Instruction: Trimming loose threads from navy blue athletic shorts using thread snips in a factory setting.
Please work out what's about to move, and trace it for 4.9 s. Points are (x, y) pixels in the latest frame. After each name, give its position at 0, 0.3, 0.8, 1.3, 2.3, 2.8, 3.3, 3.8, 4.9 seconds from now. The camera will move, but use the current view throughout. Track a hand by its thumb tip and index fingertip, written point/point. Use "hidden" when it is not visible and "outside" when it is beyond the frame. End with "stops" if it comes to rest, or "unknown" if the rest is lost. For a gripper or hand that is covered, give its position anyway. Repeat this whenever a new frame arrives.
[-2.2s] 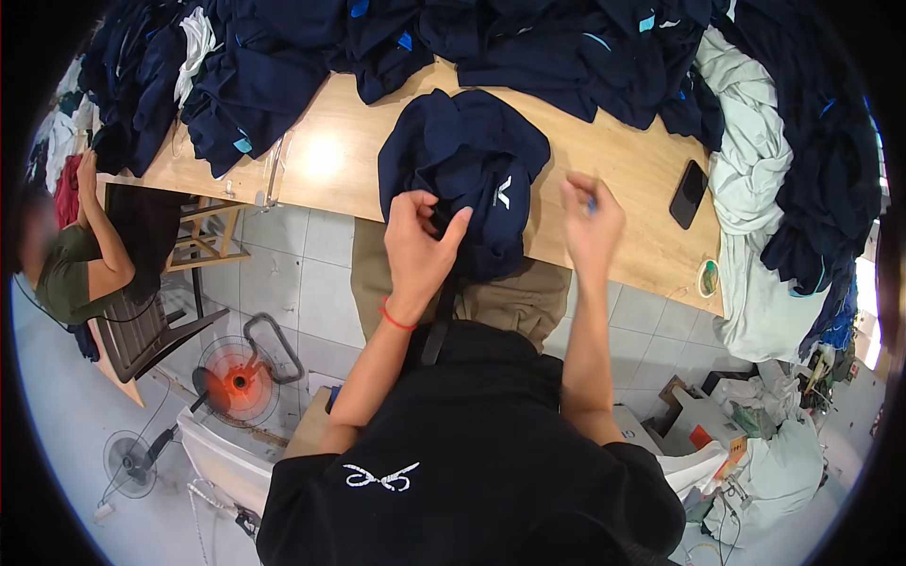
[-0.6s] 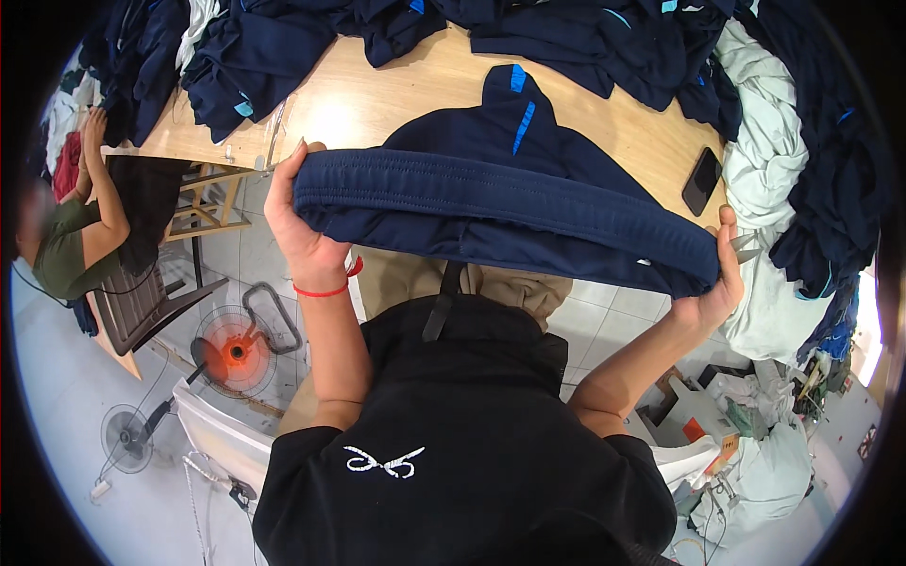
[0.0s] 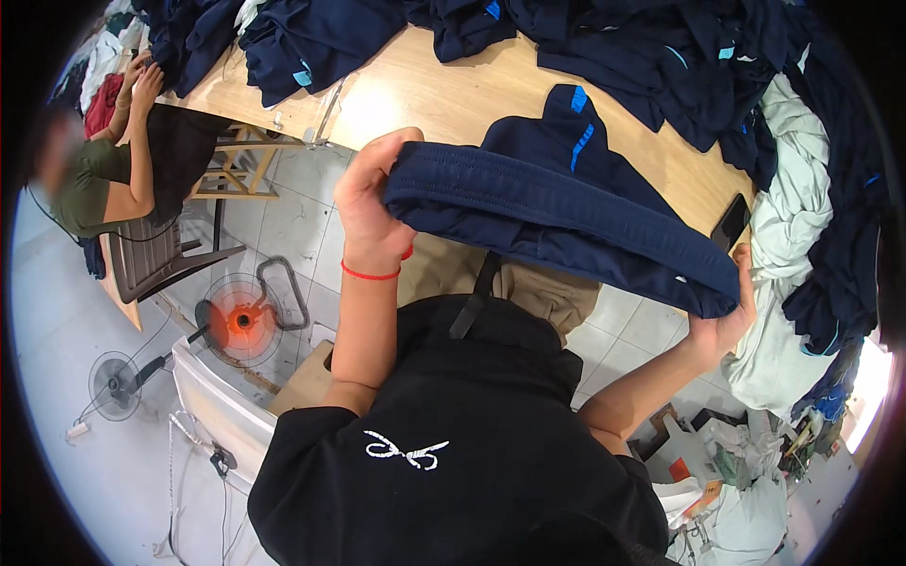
navy shorts with blue stripes: (559, 205) (562, 170) (561, 176) (566, 177) (556, 164) (560, 167) (548, 216) (538, 203) (537, 202)
blue-handled thread snips: (730, 289) (715, 286) (720, 293) (708, 286) (706, 280) (663, 258) (642, 248) (696, 264) (652, 309)
left hand: (365, 133)/(411, 133) (318, 132)/(417, 99) (312, 141)/(403, 99) (336, 126)/(415, 99) (519, 194)/(513, 145) (542, 192)/(541, 205) (531, 183)/(545, 200) (486, 157)/(494, 168) (353, 145)/(353, 137)
right hand: (745, 268)/(744, 245) (737, 262)/(739, 246) (741, 269)/(743, 256) (728, 256)/(722, 223) (696, 267)/(697, 255) (640, 223)/(642, 190) (602, 243)/(599, 249) (693, 240)/(669, 225) (625, 302)/(625, 307)

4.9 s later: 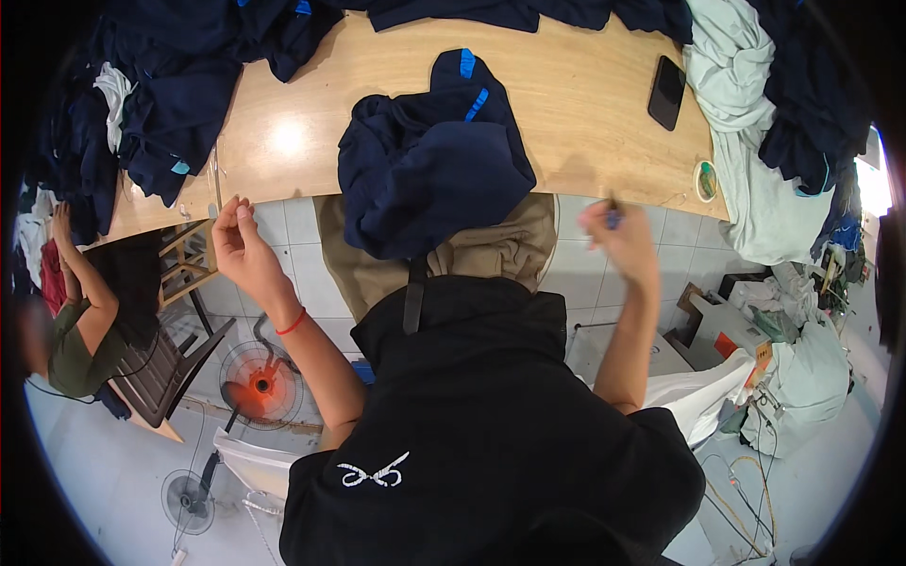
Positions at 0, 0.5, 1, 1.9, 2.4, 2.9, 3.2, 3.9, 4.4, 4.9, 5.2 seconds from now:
navy shorts with blue stripes: (432, 167) (432, 167) (432, 167) (451, 181) (437, 185) (391, 20) (424, 59) (422, 74) (451, 93) (431, 107) (440, 136)
blue-handled thread snips: (612, 215) (523, 228) (681, 184) (490, 168) (517, 166) (585, 170) (622, 174) (541, 188) (565, 181) (629, 178) (669, 175)
left hand: (242, 206)/(240, 197) (295, 162)/(295, 151) (322, 163)/(315, 156) (427, 223)/(384, 194) (364, 209)/(343, 177) (143, 152)/(121, 138) (306, 195)/(290, 181) (378, 197)/(371, 186) (328, 157)/(322, 148) (226, 164)/(234, 169) (194, 196)/(206, 207)
right hand: (578, 220)/(582, 224) (510, 242)/(521, 231) (654, 166)/(657, 164) (474, 196)/(487, 170) (497, 166)/(511, 160) (719, 92)/(728, 96) (596, 150)/(600, 149) (512, 173)/(511, 174) (537, 169)/(537, 169) (588, 155)/(610, 117) (631, 131)/(650, 104)

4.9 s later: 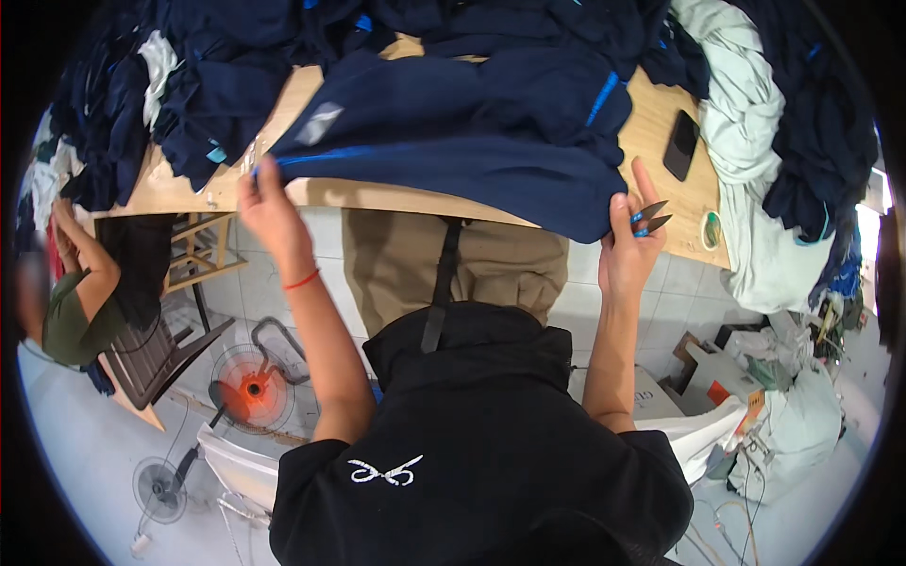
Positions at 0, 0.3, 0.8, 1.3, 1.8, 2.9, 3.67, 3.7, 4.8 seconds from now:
navy shorts with blue stripes: (474, 139) (482, 166) (482, 177) (489, 160) (517, 131) (486, 163) (493, 166) (492, 164) (510, 152)
blue-handled thread snips: (644, 222) (681, 221) (697, 229) (652, 192) (571, 204) (611, 201) (614, 208) (610, 214) (522, 240)
left hand: (268, 159)/(274, 165) (231, 183)/(240, 197) (254, 205)/(251, 177) (374, 206)/(368, 157) (455, 179)/(440, 113) (334, 177)/(350, 178) (419, 201)/(434, 200) (424, 203)/(438, 201) (463, 212)/(471, 217)
right hand: (610, 199)/(632, 165) (651, 180)/(669, 156) (667, 185)/(684, 163) (620, 160)/(625, 146) (529, 181)/(532, 176) (612, 177)/(598, 150) (580, 188)/(574, 171) (570, 195)/(565, 175) (485, 242)/(509, 224)

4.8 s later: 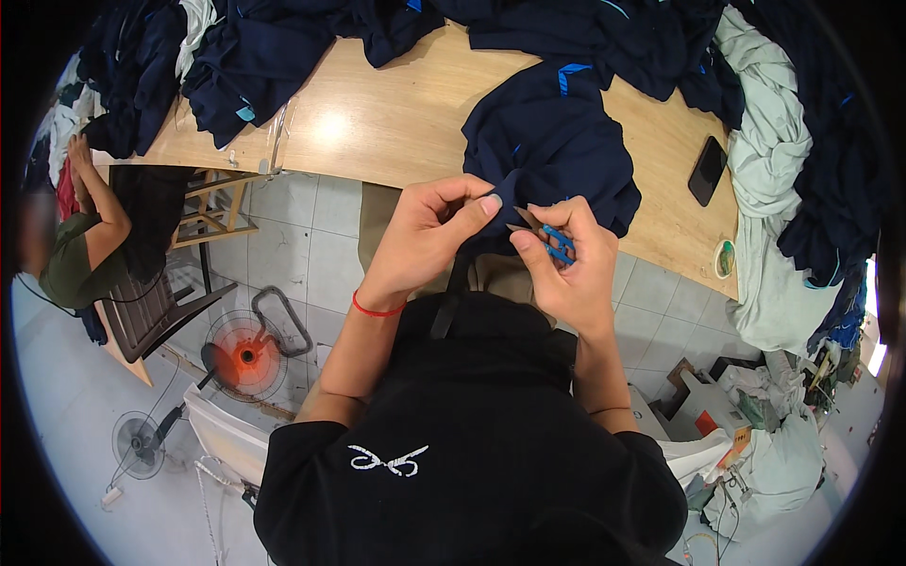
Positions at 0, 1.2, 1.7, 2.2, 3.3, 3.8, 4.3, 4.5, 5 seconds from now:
navy shorts with blue stripes: (549, 149) (551, 143) (550, 147) (550, 146) (548, 150) (538, 151) stops
blue-handled thread snips: (549, 238) (577, 238) (582, 231) (579, 226) (633, 218) (602, 214) (536, 208) (549, 207) (570, 208)
left hand: (495, 200)/(502, 207) (489, 210)/(501, 154) (504, 205)/(510, 176) (503, 214)/(508, 173) (503, 220)/(504, 171) (413, 159)/(384, 115) (419, 221)/(430, 151) (425, 236)/(417, 221) (487, 200)/(490, 161)
right hand: (512, 234)/(538, 220) (530, 223)/(560, 186) (541, 204)/(542, 199) (533, 210)/(535, 211) (599, 190)/(594, 195) (579, 198)/(572, 195) (524, 182)/(501, 164) (538, 183)/(522, 158) (544, 223)/(536, 178)

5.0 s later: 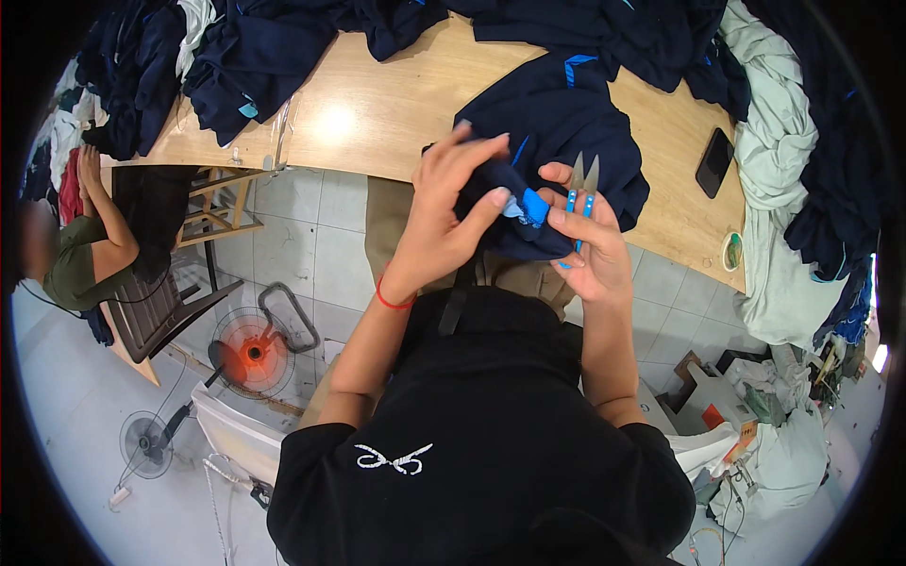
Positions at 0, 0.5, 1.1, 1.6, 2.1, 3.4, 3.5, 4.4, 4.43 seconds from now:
navy shorts with blue stripes: (545, 149) (548, 160) (525, 135) (541, 124) (489, 127) (416, 94) (418, 96) (433, 128) (434, 129)
blue-handled thread snips: (579, 201) (615, 207) (644, 201) (622, 236) (622, 164) (535, 157) (539, 159) (608, 179) (608, 180)
left hand: (496, 193)/(498, 153) (474, 181)/(479, 199) (514, 200)/(501, 139) (525, 183)/(524, 157) (463, 159)/(463, 128) (439, 181)/(432, 171) (446, 173)/(449, 173) (307, 157)/(318, 145) (305, 157)/(316, 144)
right hand: (553, 216)/(545, 171) (580, 217)/(577, 174) (622, 184)/(633, 175) (599, 202)/(597, 186) (606, 147)/(611, 138) (499, 164)/(513, 143) (508, 165)/(517, 146) (599, 150)/(585, 136) (598, 150)/(584, 136)

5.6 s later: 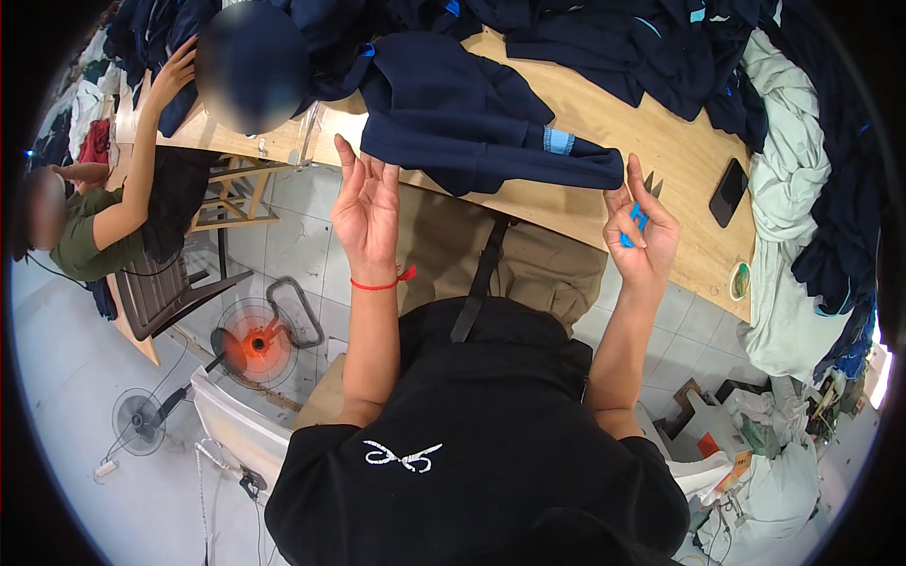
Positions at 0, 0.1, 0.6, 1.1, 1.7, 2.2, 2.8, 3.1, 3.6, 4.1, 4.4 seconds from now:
navy shorts with blue stripes: (460, 120) (460, 119) (476, 145) (476, 130) (481, 108) (489, 110) (487, 111) (484, 112) (482, 110) (531, 142) (628, 146)
blue-handled thread snips: (638, 215) (639, 216) (639, 211) (627, 196) (661, 202) (588, 233) (583, 236) (580, 231) (581, 225) (711, 224) (830, 296)
left hand: (350, 167)/(338, 134) (352, 166)/(339, 132) (397, 171)/(407, 151) (542, 197)/(546, 181) (529, 158)/(536, 143) (539, 183)/(539, 156) (539, 200)/(534, 176) (540, 199)/(536, 176) (530, 189)/(529, 165) (464, 158)/(470, 124) (451, 92)/(469, 68)
right hand: (639, 186)/(628, 155) (641, 187)/(629, 156) (626, 188)/(613, 171) (599, 184)/(582, 171) (650, 177)/(632, 153) (565, 221)/(581, 216) (556, 221)/(571, 219) (560, 216)/(570, 221) (570, 217)/(576, 209) (693, 200)/(695, 200) (836, 235)/(828, 237)

